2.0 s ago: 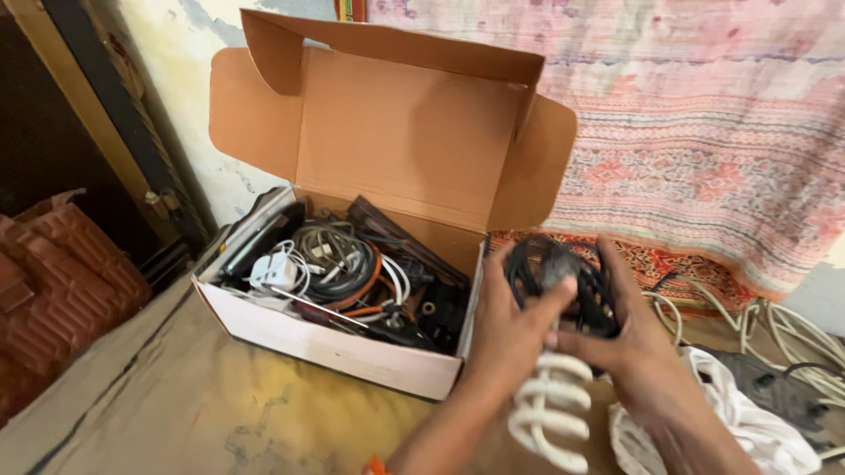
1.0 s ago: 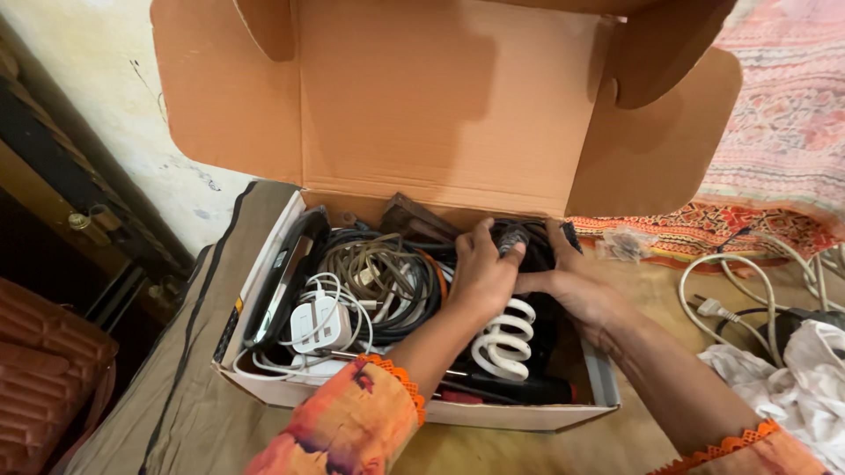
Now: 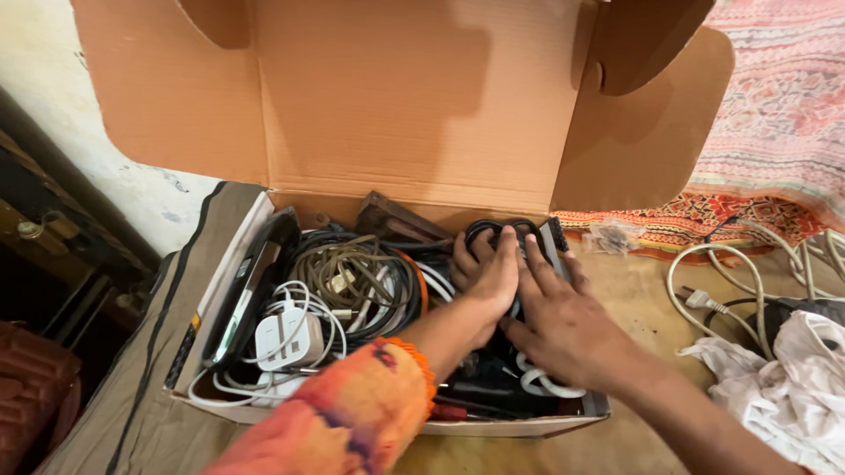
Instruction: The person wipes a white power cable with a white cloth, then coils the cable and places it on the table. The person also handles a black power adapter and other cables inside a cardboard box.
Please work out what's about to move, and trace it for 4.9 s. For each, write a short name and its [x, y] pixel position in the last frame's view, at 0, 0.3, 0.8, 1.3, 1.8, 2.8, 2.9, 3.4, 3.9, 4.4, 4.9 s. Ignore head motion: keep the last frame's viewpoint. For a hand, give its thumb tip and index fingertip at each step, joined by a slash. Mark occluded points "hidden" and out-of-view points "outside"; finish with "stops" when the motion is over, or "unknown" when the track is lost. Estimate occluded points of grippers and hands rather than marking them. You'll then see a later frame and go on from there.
white spiral immersion heater with black cord: [515, 306] [522, 317] [519, 319] [520, 317] [516, 317] [519, 313] [520, 313] [517, 314] [511, 317] [533, 325] [535, 315]
white cloth: [782, 385] [782, 385] [782, 385] [782, 385] [782, 385] [782, 385] [782, 385] [782, 385] [782, 385] [782, 385] outside
left hand: [511, 227]/[489, 228] [535, 236]/[504, 242] [513, 273]/[506, 237] [490, 348]/[482, 340] [468, 420]/[466, 399] [529, 373]/[516, 248] [528, 373]/[516, 246] [524, 372]/[514, 246] [524, 372]/[515, 244] [560, 382]/[548, 268] [818, 377]/[766, 285]
right hand: [507, 324]/[518, 257] [506, 321]/[522, 260] [526, 395]/[528, 292] [533, 389]/[529, 294] [517, 380]/[514, 291] [516, 396]/[521, 253] [541, 391]/[550, 281] [532, 394]/[543, 277] [532, 395]/[550, 278] [715, 474]/[723, 381] outside

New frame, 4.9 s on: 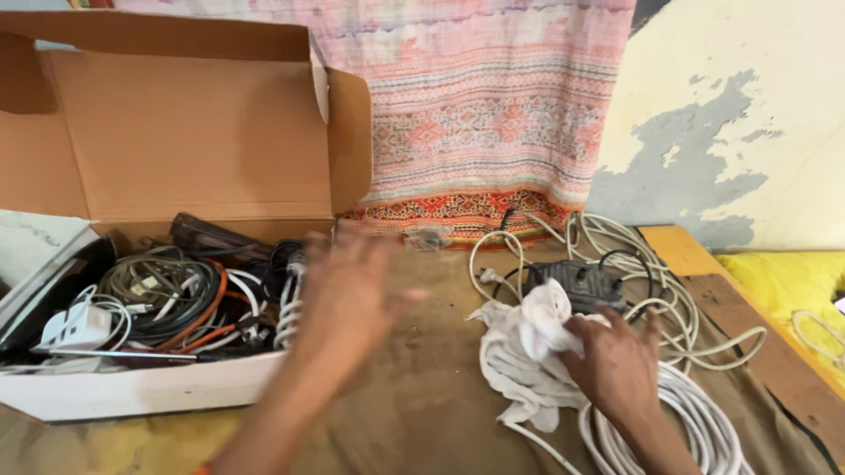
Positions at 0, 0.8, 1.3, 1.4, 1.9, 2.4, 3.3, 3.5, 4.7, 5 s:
white cloth: [535, 354] [485, 361] [517, 357] [512, 361] [494, 356] [500, 321] [558, 367] [559, 363] [514, 365] [514, 365]
white power cable: [667, 425] [667, 425] [667, 425] [667, 425] [648, 404] [727, 417] [516, 306] [504, 304] [500, 255] [483, 278]
left hand: [417, 299]/[385, 240] [569, 295]/[548, 245] [597, 418]/[589, 409] [639, 469]/[634, 453] [633, 454]/[629, 455] [652, 442]/[646, 405] [490, 288]/[482, 268] [455, 299]/[447, 281] [512, 132]/[535, 86] [438, 131]/[430, 77]
right hand: [558, 355]/[568, 321] [556, 317]/[541, 285] [557, 295]/[548, 278] [560, 299]/[550, 281] [567, 320]/[547, 290] [570, 302]/[549, 280] [596, 308]/[584, 279] [601, 301]/[586, 277] [486, 314]/[500, 272] [495, 317]/[487, 315]

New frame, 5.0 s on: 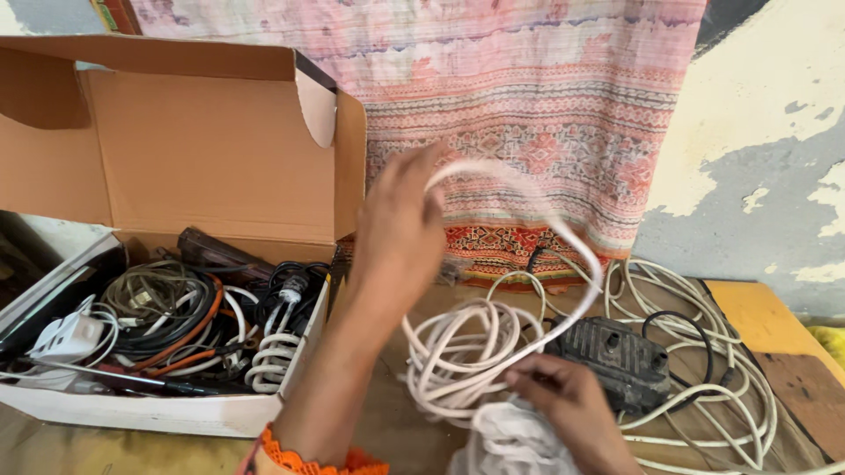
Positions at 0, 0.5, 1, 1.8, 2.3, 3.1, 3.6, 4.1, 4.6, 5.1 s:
white cloth: [508, 445] [538, 438] [541, 430] [586, 434] [573, 433] [578, 445] stops
white power cable: [478, 340] [471, 346] [445, 293] [452, 342] [444, 341] [449, 338] [439, 368] [461, 403] [441, 347] [431, 370]
left hand: [448, 181]/[450, 128] [480, 364]/[468, 344] [375, 244]/[407, 259] [418, 295]/[412, 294] [501, 364]/[446, 287] [408, 332]/[421, 319] [386, 354]/[391, 368] [420, 413]/[432, 427] [372, 436]/[397, 453] [327, 322]/[348, 307]
right hand: [512, 381]/[506, 376] [541, 371]/[528, 361] [548, 439]/[537, 368] [565, 358]/[545, 361] [557, 358]/[531, 356] [540, 370]/[539, 360] [536, 355]/[527, 344] [454, 330]/[444, 339] [524, 229]/[516, 226] [565, 212]/[560, 184]

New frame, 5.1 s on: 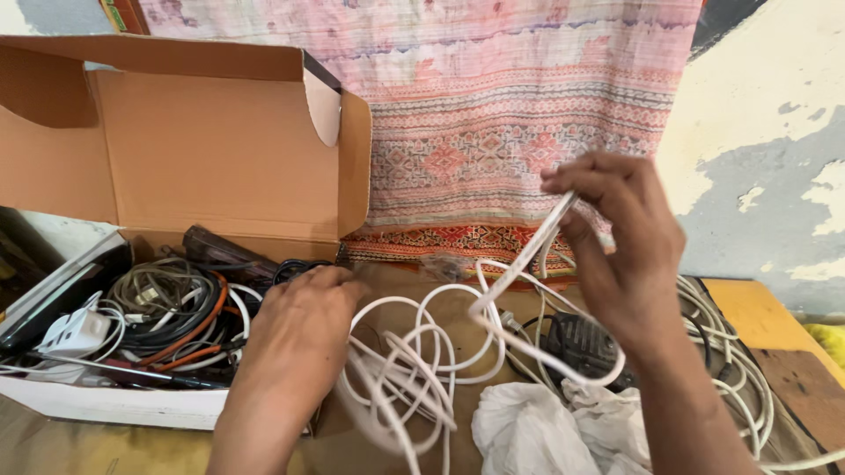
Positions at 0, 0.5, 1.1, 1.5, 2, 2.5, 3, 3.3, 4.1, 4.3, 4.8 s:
white cloth: [561, 430] [561, 430] [574, 433] [605, 331] [537, 351] [554, 418] [516, 319] [531, 341] [529, 347] [490, 363] [504, 337]
white power cable: [436, 359] [437, 366] [432, 361] [381, 381] [374, 402] [409, 387] [382, 400] [381, 394] [374, 397] stops
left hand: [333, 317]/[352, 304] [455, 292]/[476, 295] [414, 271]/[444, 261] [522, 342]/[537, 317] [450, 280]/[463, 289] [445, 287]/[415, 237] [511, 318]/[477, 287] [486, 304]/[457, 274] [488, 346]/[490, 334] [484, 336]/[484, 329] [482, 354]/[482, 347]
right hand: [562, 207]/[557, 180] [573, 311]/[578, 294] [615, 416]/[605, 379] [584, 334]/[578, 291] [570, 330]/[582, 271] [617, 347]/[594, 318] [571, 254]/[547, 254] [606, 290]/[553, 274] [561, 282]/[544, 284] [524, 302]/[506, 295] [542, 266]/[525, 263]

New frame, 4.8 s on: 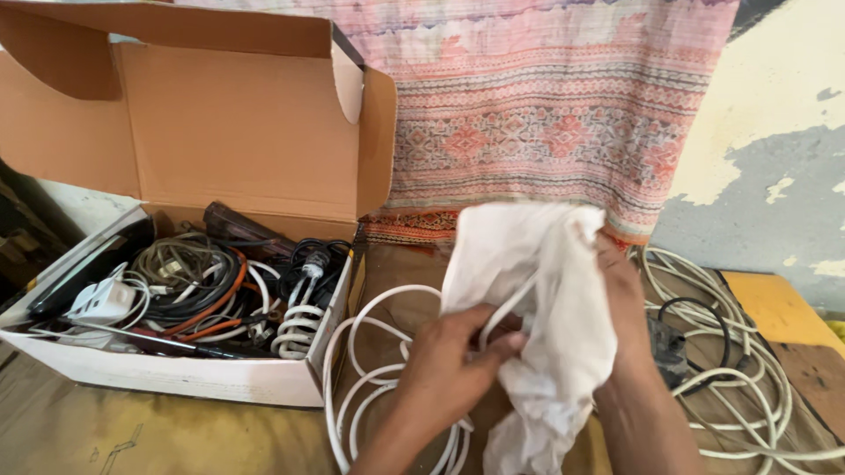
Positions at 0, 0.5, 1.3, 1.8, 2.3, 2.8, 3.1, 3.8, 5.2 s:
white cloth: [539, 317] [528, 319] [513, 392] [514, 384] [515, 372] [502, 364] [506, 344] [610, 336] [538, 340]
white power cable: [396, 372] [396, 376] [448, 345] [463, 335] [416, 350] [410, 331] [409, 325] [424, 306] [403, 328]
left hand: [509, 336]/[507, 330] [497, 329]/[495, 310] [484, 249]/[488, 246] [452, 182]/[470, 186] [491, 272]/[518, 276] [482, 296]/[486, 274] [461, 280]/[461, 249] [467, 209]/[480, 210] [443, 272]/[459, 269]
right hand: [573, 250]/[553, 246] [539, 254]/[524, 251] [476, 355]/[482, 322] [494, 391]/[497, 355] [507, 351]/[512, 315] [494, 372]/[493, 338] [499, 364]/[500, 334] [641, 320]/[670, 285] [540, 349]/[556, 306]

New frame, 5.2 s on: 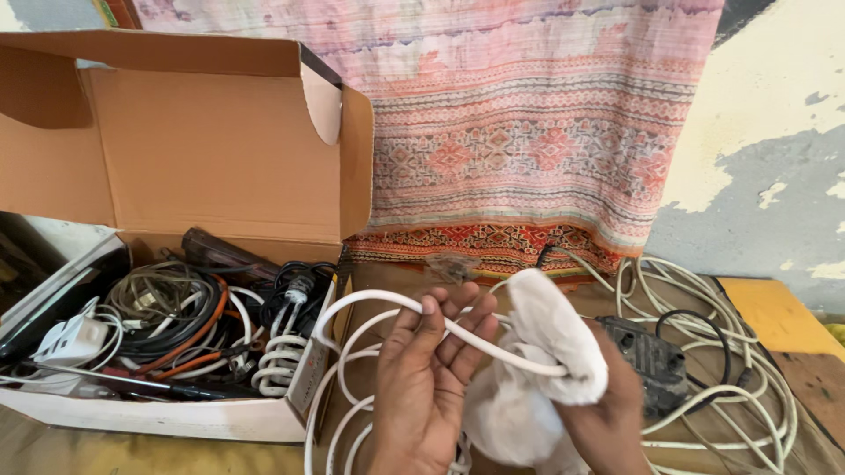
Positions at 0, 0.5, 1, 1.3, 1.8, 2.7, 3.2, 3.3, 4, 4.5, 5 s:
white cloth: [535, 369] [527, 377] [519, 390] [561, 381] [552, 402] [584, 420] [586, 423] [567, 429] [557, 423] [698, 256] [569, 384]
white power cable: [389, 363] [392, 367] [395, 360] [399, 360] [406, 365] [401, 364] [406, 356] [407, 352] [465, 377] [502, 369] [421, 381]
left hand: [430, 304]/[447, 298] [426, 310]/[443, 303] [400, 309]/[422, 293] [477, 343]/[510, 273] [521, 336]/[576, 339] [483, 322]/[540, 339] [506, 300]/[561, 321] [484, 261]/[544, 276] [563, 368]/[558, 319] outside/[529, 382] [497, 364]/[488, 340]
right hand: [537, 378]/[552, 333] [537, 373]/[540, 329] [521, 372]/[522, 333] [592, 364]/[603, 322] [540, 368]/[545, 340] [527, 346]/[515, 327] [529, 366]/[537, 341] [475, 382]/[479, 356] [558, 410]/[553, 363] [597, 227]/[622, 193] [515, 342]/[520, 291]

